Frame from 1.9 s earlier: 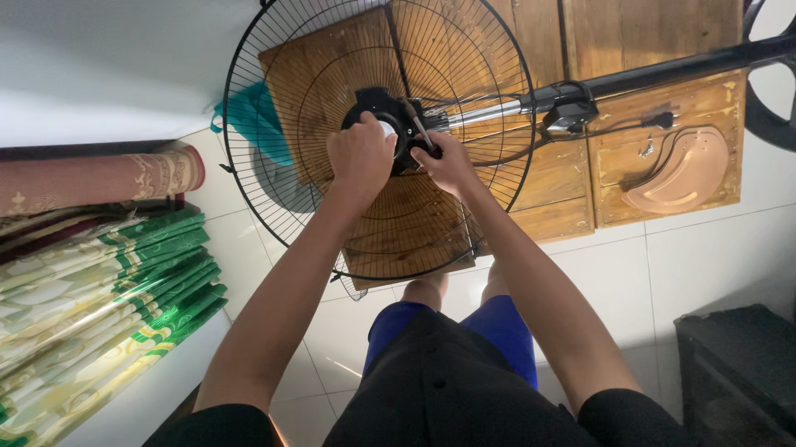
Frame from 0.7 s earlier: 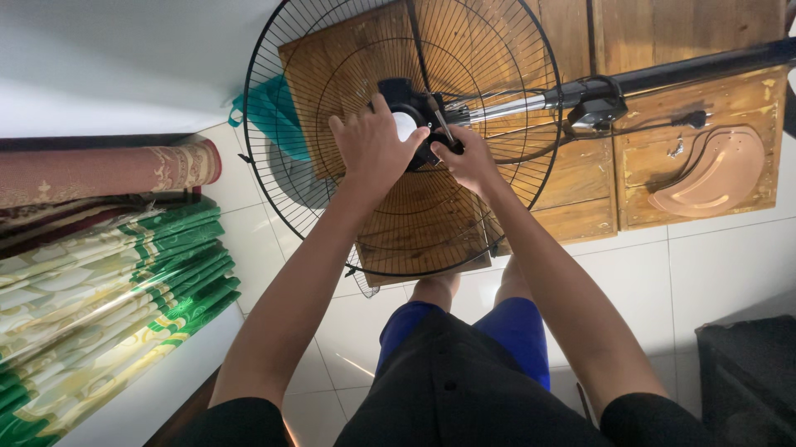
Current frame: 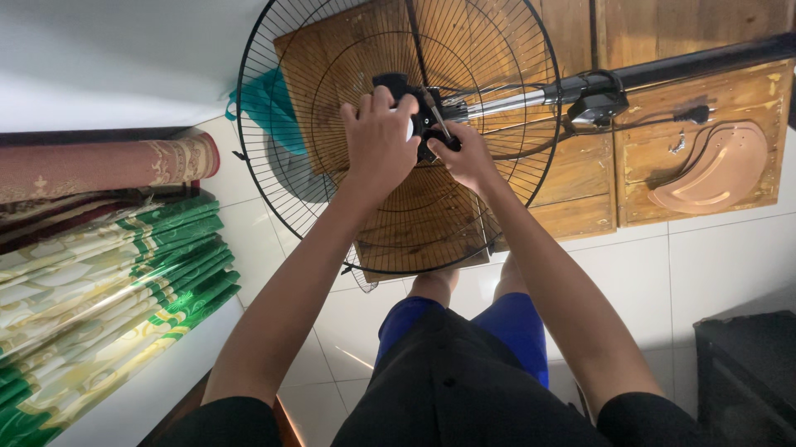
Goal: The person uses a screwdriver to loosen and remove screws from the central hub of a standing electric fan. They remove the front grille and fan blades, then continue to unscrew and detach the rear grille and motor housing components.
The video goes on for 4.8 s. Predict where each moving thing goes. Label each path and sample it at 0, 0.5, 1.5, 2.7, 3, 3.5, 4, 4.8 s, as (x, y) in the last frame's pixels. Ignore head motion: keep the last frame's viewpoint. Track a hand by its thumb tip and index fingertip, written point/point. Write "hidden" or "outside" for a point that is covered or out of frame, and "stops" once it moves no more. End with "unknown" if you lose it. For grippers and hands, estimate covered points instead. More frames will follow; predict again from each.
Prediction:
black-handled screwdriver: (443, 127) (439, 127) (441, 127) (445, 129) (444, 128) (445, 128) (399, 131) (385, 120)
white round blade cap: (404, 127) (399, 127) (396, 124) (331, 160) (347, 171) (351, 174) (352, 178) (335, 162)
black three-armed blade hub: (398, 112) (398, 114) (397, 113) (394, 125) (393, 124) (395, 128) (376, 137) (380, 129)
left hand: (418, 140)/(409, 110) (416, 134)/(387, 98) (414, 127)/(375, 108) (350, 148)/(345, 156) (361, 156)/(355, 165) (365, 160)/(357, 169) (364, 163)/(359, 174) (336, 142)/(335, 150)
right hand: (428, 142)/(432, 129) (425, 145)/(429, 131) (427, 144)/(428, 138) (426, 144)/(423, 141) (426, 141)/(425, 138) (428, 146)/(426, 141) (377, 159)/(392, 110) (383, 167)/(392, 92)

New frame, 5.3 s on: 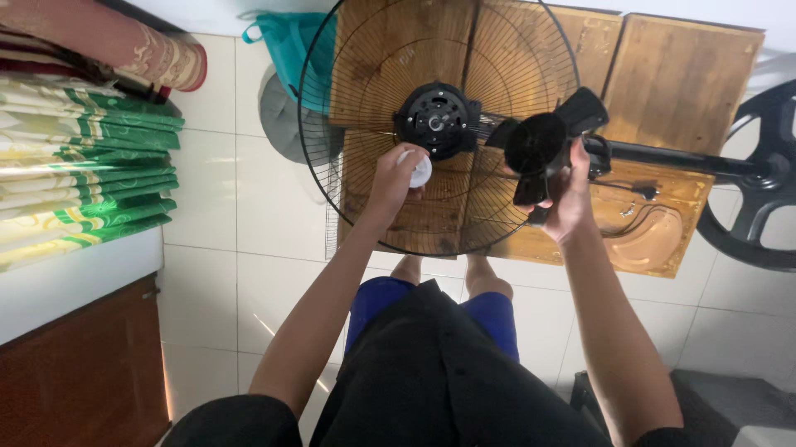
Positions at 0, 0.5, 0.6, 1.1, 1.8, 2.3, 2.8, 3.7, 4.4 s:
black-handled screwdriver: (547, 199) (670, 239) (711, 249) outside (763, 217) outside (763, 95) outside (719, 224)
white round blade cap: (415, 169) (540, 215) (563, 217) (598, 299) (589, 238) (621, 202) (634, 146) (702, 111) (702, 111)
black three-armed blade hub: (540, 144) (621, 211) (643, 233) (729, 296) (702, 213) (743, 142) (704, 103) (704, 117) (704, 117)
left hand: (419, 154)/(428, 158) (577, 226)/(591, 209) (606, 234)/(618, 221) (663, 306)/(666, 310) (646, 230)/(635, 233) (695, 188)/(694, 190) (727, 145)/(699, 128) (750, 171)/(754, 162) (661, 217)/(665, 200)
right hand: (584, 144)/(525, 151) (651, 245)/(634, 231) (672, 279)/(701, 228) (759, 331)/(774, 302) (725, 235)/(768, 210) (775, 163)/outside (733, 122)/(774, 84) (785, 181)/(777, 177) (708, 224)/(713, 215)

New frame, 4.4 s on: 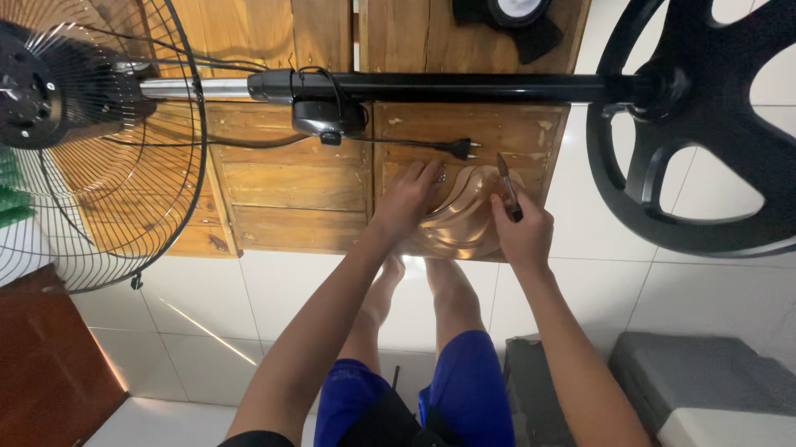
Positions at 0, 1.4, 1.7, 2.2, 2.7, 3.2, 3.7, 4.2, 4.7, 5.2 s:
black-handled screwdriver: (511, 196) (457, 183) (448, 175) (454, 170) (445, 171) (488, 234) (329, 288) (144, 252) (145, 248) (198, 226)
black standing fan with wire grille: (25, 94) (25, 94) (25, 94) (25, 94) (25, 94) (25, 94) (25, 94) (25, 94) (25, 94) (73, 87)
left hand: (438, 190)/(440, 164) (419, 191)/(435, 162) (427, 189)/(436, 170) (425, 181)/(429, 165) (418, 186)/(429, 170) (359, 252)/(359, 229) (65, 304)/(57, 287) outside outside outside
right hand: (495, 198)/(506, 183) (453, 185)/(459, 179) (445, 179)/(453, 182) (446, 177)/(455, 177) (437, 178)/(442, 173) (466, 242)/(471, 235) (306, 299)/(317, 289) (122, 259)/(150, 240) (119, 254)/(152, 237) (174, 220)/(189, 225)

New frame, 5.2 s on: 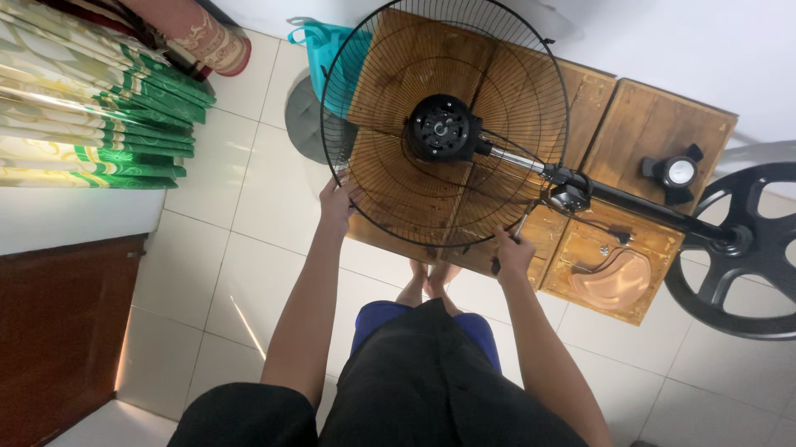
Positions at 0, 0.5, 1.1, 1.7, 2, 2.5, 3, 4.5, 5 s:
black-handled screwdriver: (515, 235) (521, 228) (429, 150) (423, 130) (424, 131) (429, 125) (420, 124) (418, 119) (430, 121)
left hand: (353, 180)/(347, 171) (352, 183)/(347, 171) (345, 144)/(343, 140) (343, 136)/(350, 132) (342, 137)/(350, 131) (340, 135)/(349, 128) (337, 131)/(347, 125) (337, 130)/(345, 124) (330, 124)/(316, 110)
right hand: (498, 226)/(501, 232) (507, 230)/(507, 238) (429, 152)/(431, 137) (424, 138)/(425, 130) (425, 139)/(425, 133) (430, 137)/(431, 131) (437, 125)/(442, 128) (438, 135)/(449, 135) (425, 123)/(432, 135)

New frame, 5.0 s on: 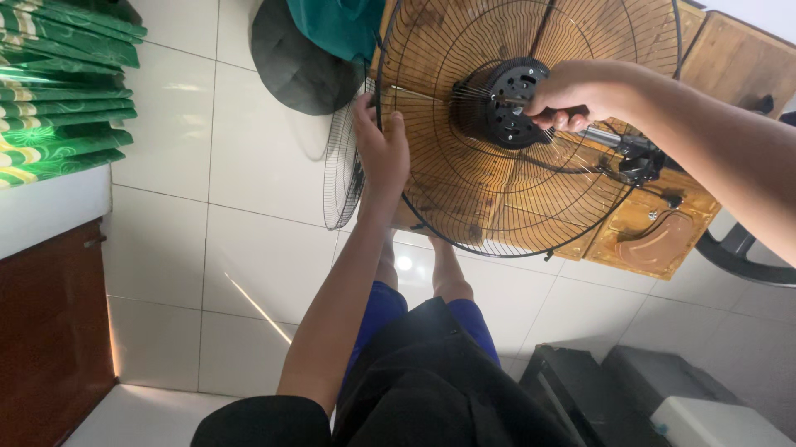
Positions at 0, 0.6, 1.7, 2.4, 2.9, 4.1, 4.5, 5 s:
black-handled screwdriver: (535, 107) hidden (552, 99) (544, 114) (557, 108) hidden (549, 94) (521, 95)
black standing fan with wire grille: (512, 103) (524, 101) (519, 105) (530, 112) (532, 99) (518, 102) stops
left hand: (395, 114)/(369, 90) (517, 120)/(515, 77) (505, 102)/(514, 88) (482, 145)/(492, 107) (436, 155)/(415, 112) (430, 156)/(407, 116) stops
right hand: (527, 110)/(538, 126) (537, 111)/(543, 108) (538, 97)/(560, 127) (566, 115)/(572, 108) (550, 118)/(552, 124) (556, 118)/(568, 101) (532, 87)/(544, 103) (545, 102)/(560, 98)

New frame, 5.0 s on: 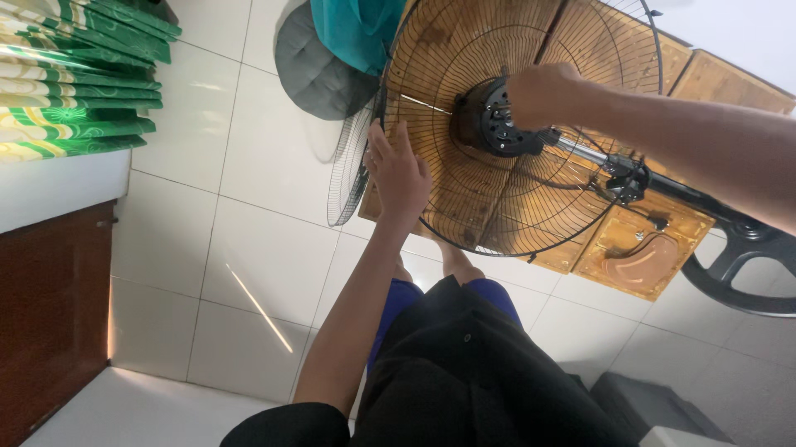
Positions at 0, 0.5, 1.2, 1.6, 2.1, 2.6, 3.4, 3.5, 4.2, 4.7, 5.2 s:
black-handled screwdriver: (505, 110) (534, 113) (503, 114) (524, 105) hidden hidden hidden hidden hidden (534, 174) (499, 179)
left hand: (415, 157)/(399, 122) (417, 157)/(399, 122) (414, 154)/(395, 122) (413, 155)/(395, 123) (515, 122)/(516, 92) (529, 119)/(535, 88) (537, 124)/(540, 109) (538, 121)/(538, 105) (541, 111)/(534, 107) (537, 113)/(547, 104) (489, 191)/(488, 173)
right hand: (526, 117)/(540, 115) (513, 117)/(527, 122) (531, 126)/(544, 120) (517, 101)/(531, 115) (514, 131)/(528, 118) (531, 129)/(534, 102) (548, 126)/(555, 116) (547, 124)/(560, 117) (547, 108)/(556, 105) (563, 124)/(547, 120) (517, 210)/(507, 214)

